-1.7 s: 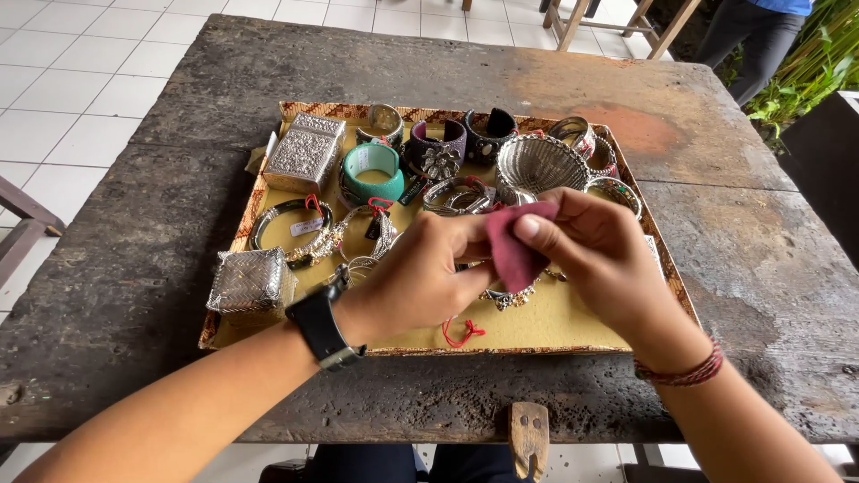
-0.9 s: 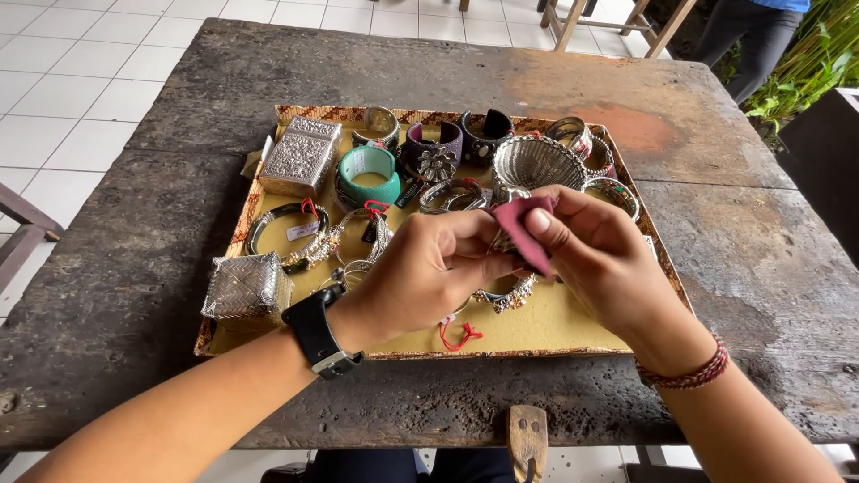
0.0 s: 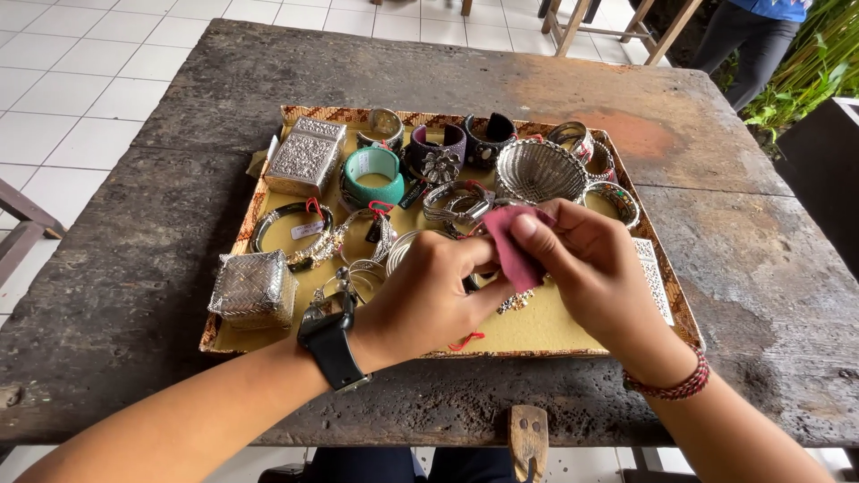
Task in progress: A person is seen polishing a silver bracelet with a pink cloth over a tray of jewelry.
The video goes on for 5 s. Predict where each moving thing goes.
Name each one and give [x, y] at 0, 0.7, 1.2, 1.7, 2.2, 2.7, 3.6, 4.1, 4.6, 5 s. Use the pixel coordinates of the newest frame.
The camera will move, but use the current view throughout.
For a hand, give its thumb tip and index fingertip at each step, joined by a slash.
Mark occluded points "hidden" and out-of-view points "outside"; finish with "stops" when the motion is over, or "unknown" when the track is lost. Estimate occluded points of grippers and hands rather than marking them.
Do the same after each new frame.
pink polishing cloth: [515, 244] [525, 235] [526, 252] [530, 246] [536, 231] [543, 241] [543, 247] [526, 241] [554, 249] [535, 245]
wide engraved silver bracelet: [494, 237] [512, 260] [504, 253] [515, 218] [509, 228] [513, 246] [522, 266] [528, 209] [526, 266] [524, 213]
left hand: [529, 287]/[490, 291] [539, 299]/[525, 291] [529, 297]/[501, 295] [513, 266]/[531, 253] [516, 259]/[529, 246] [532, 288]/[539, 279] [507, 285]/[527, 286] [496, 273]/[501, 273] [509, 287]/[534, 279] [503, 273]/[501, 272]
right hand: [521, 228]/[514, 250] [532, 210]/[537, 265] [524, 234]/[506, 250] [524, 238]/[509, 226] [534, 231]/[514, 212] [538, 211]/[532, 264] [546, 212]/[534, 249] [537, 238]/[532, 243] [544, 221]/[520, 231] [529, 247]/[540, 227]

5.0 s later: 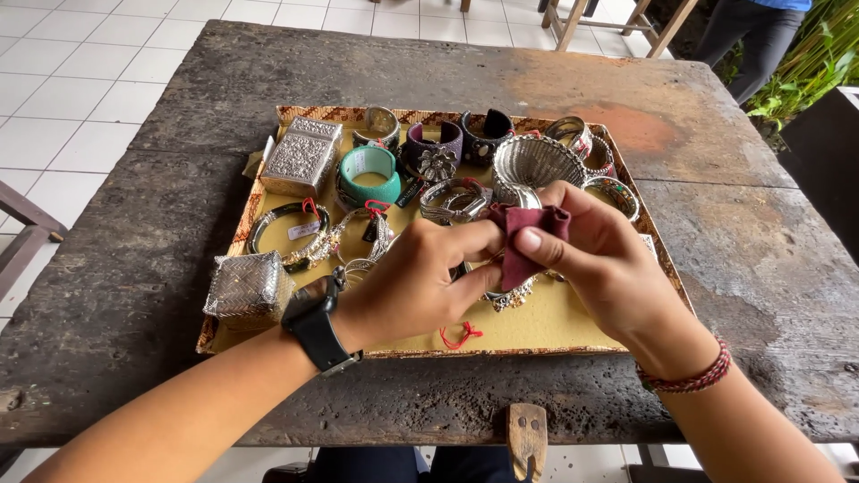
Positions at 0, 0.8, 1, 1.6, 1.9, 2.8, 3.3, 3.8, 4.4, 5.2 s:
pink polishing cloth: [530, 241] [533, 235] [543, 213] [529, 200] [514, 215] [528, 207] [484, 227] [522, 228] [521, 243] [522, 259]
wide engraved silver bracelet: [519, 209] [507, 239] [507, 212] [481, 205] [470, 202] [472, 204] [474, 188] [492, 211] [494, 227] [495, 230]
left hand: [499, 270]/[496, 269] [516, 276]/[528, 252] [508, 247]/[515, 243] [481, 208]/[495, 205] [474, 205]/[474, 210] [479, 212]/[484, 210] [467, 201]/[481, 199] [506, 244]/[507, 236] [514, 257]/[507, 262] [508, 248]/[513, 247]
right hand: [524, 244]/[535, 223] [521, 225]/[517, 257] [543, 196]/[519, 203] [539, 208]/[529, 190] [528, 210]/[514, 201] [515, 216]/[510, 210] [502, 238]/[495, 213] [524, 227]/[510, 244] [519, 215]/[496, 247] [519, 216]/[493, 236]

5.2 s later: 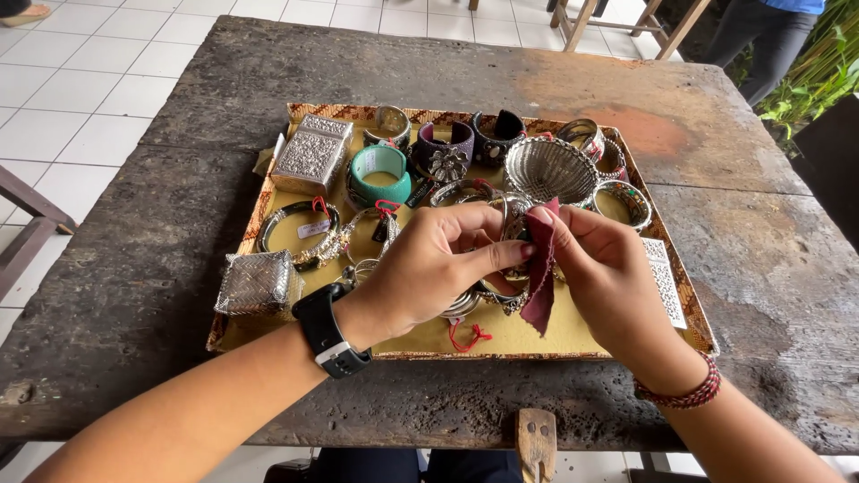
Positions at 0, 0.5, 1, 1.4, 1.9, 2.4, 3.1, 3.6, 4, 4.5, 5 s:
pink polishing cloth: [541, 264] [519, 254] [538, 250] [560, 208] [528, 213] [541, 232] [543, 219] [532, 235] [531, 231] [539, 221] [535, 240]
wide engraved silver bracelet: [515, 235] [510, 213] [513, 222] [498, 230] [500, 238] [504, 241] [508, 218] [504, 228] [502, 212] [513, 233] [514, 259]
left hand: [529, 253]/[533, 252] [511, 215]/[515, 233] [521, 232]/[503, 252] [505, 209]/[526, 233] [523, 253]/[542, 221] [519, 258]/[533, 236] [498, 210]/[515, 202] [504, 217]/[516, 226] [490, 195]/[516, 194] [532, 267]/[551, 224] [531, 287]/[521, 279]
right hand: [539, 221]/[511, 240] [522, 244]/[522, 250] [551, 207]/[538, 245] [585, 193]/[571, 179] [541, 235]/[536, 182] [544, 237]/[527, 245] [538, 233]/[532, 251] [531, 234]/[515, 264] [527, 236]/[517, 240] [537, 217]/[524, 239] [532, 220]/[519, 257]

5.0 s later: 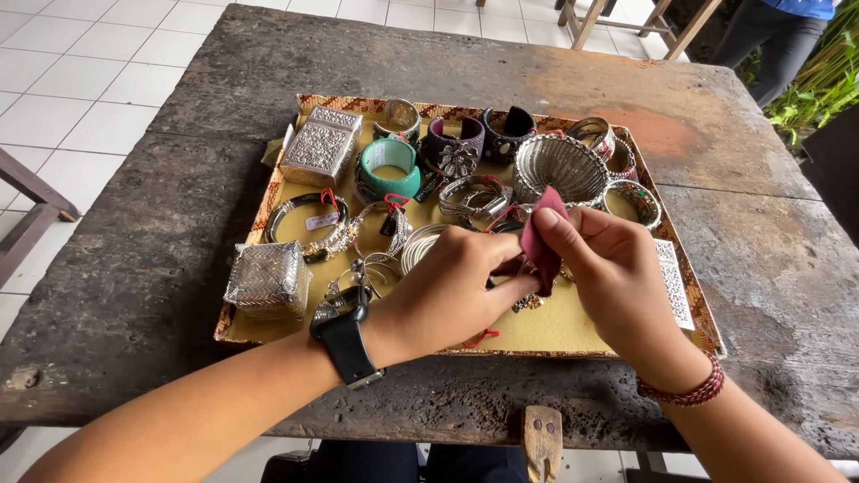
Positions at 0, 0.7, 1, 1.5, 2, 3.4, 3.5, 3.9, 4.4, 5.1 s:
wide engraved silver bracelet: [521, 258] [522, 242] [511, 239] [516, 235] [521, 232] [523, 246] [529, 241] stops
left hand: [537, 286]/[527, 278] [534, 277]/[520, 273] [537, 271]/[523, 273] [529, 269]/[524, 272] [536, 269]/[552, 216] [540, 283]/[542, 272] [548, 284]/[557, 252] [548, 280]/[559, 239] [546, 283]/[551, 275] [535, 277]/[541, 273]
right hand: [540, 218]/[525, 255] [540, 227]/[524, 256] [526, 244]/[527, 252] [534, 246]/[532, 247] [545, 233]/[522, 239] [539, 238]/[538, 259] [553, 225]/[551, 269] [553, 226]/[541, 266] [539, 236]/[545, 267] [535, 237]/[554, 266]

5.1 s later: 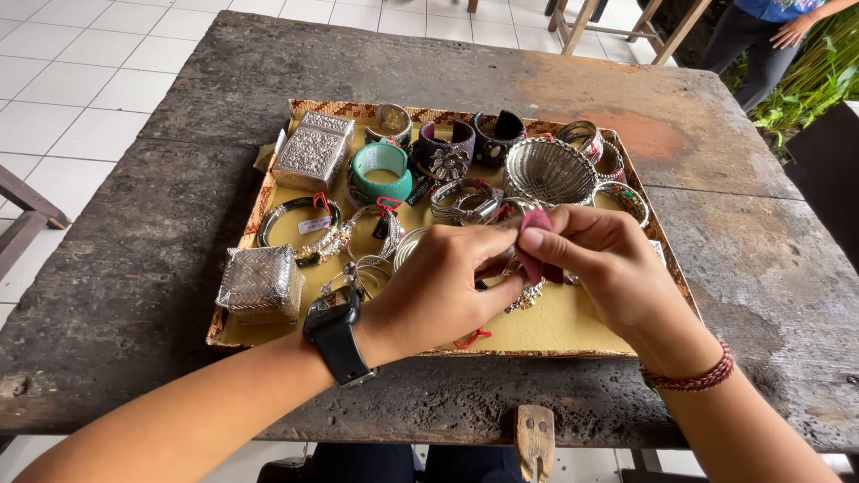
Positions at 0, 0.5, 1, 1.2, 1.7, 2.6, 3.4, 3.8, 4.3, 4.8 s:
pink polishing cloth: [534, 246] [537, 246] [541, 231] [537, 236] [549, 231] [508, 244] [547, 232] [559, 223] [548, 231] [560, 221]
wide engraved silver bracelet: [513, 237] [514, 236] [517, 243] [514, 240] [521, 226] [500, 228] [519, 230] [532, 218] [523, 217] [526, 214]
left hand: [525, 275]/[530, 272] [533, 279]/[538, 250] [535, 278]/[541, 223] [536, 283]/[531, 261] [538, 259]/[546, 211] [501, 210]/[514, 228] [525, 272]/[537, 227] [520, 258]/[522, 199] [520, 262]/[506, 236] [517, 261]/[509, 239]
right hand: [524, 237]/[544, 265] [526, 244]/[545, 268] [536, 241]/[518, 240] [534, 229]/[553, 269] [550, 239]/[544, 233] [514, 258]/[510, 247] [539, 222]/[524, 232] [559, 209]/[552, 230] [553, 217]/[531, 231] [573, 221]/[568, 203]

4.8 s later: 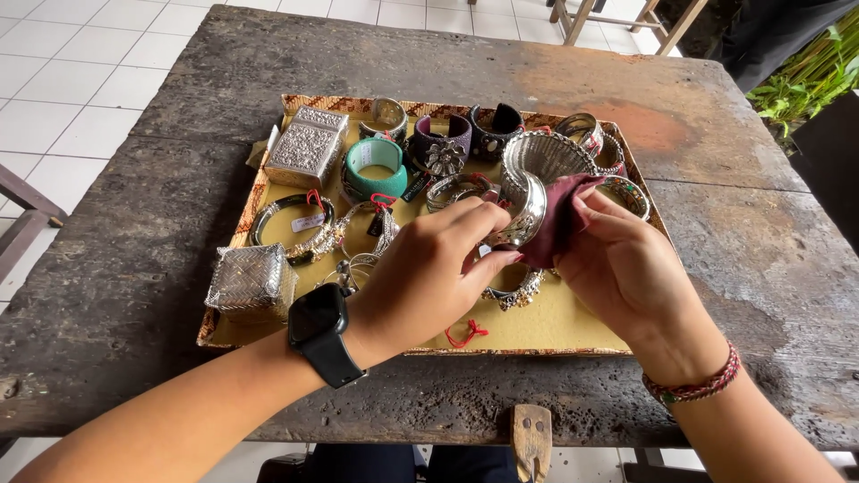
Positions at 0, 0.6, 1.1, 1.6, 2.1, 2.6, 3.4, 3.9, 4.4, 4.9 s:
pink polishing cloth: [557, 217] [514, 229] [531, 219] [524, 226] [536, 221] [559, 218] [555, 225] [540, 218] [534, 226] [551, 247]
wide engraved silver bracelet: [521, 211] [505, 213] [509, 248] [499, 253] [517, 244] [531, 235] [522, 218] [520, 218] [505, 237] [518, 244]
left hand: [512, 259]/[504, 237] [493, 255]/[488, 255] [506, 272]/[516, 248] [494, 269]/[488, 264] [507, 277]/[520, 246] [489, 263]/[517, 251] [482, 250]/[514, 238] [496, 247]/[503, 247] [511, 265]/[479, 267] [513, 283]/[481, 284]
right hand: [571, 217]/[565, 199] [530, 232]/[519, 198] [546, 219]/[520, 220] [517, 239]/[497, 232] [544, 223]/[529, 191] [565, 200]/[547, 208] [559, 215]/[532, 191] [560, 220]/[534, 210] [531, 245]/[516, 236] [551, 217]/[542, 261]

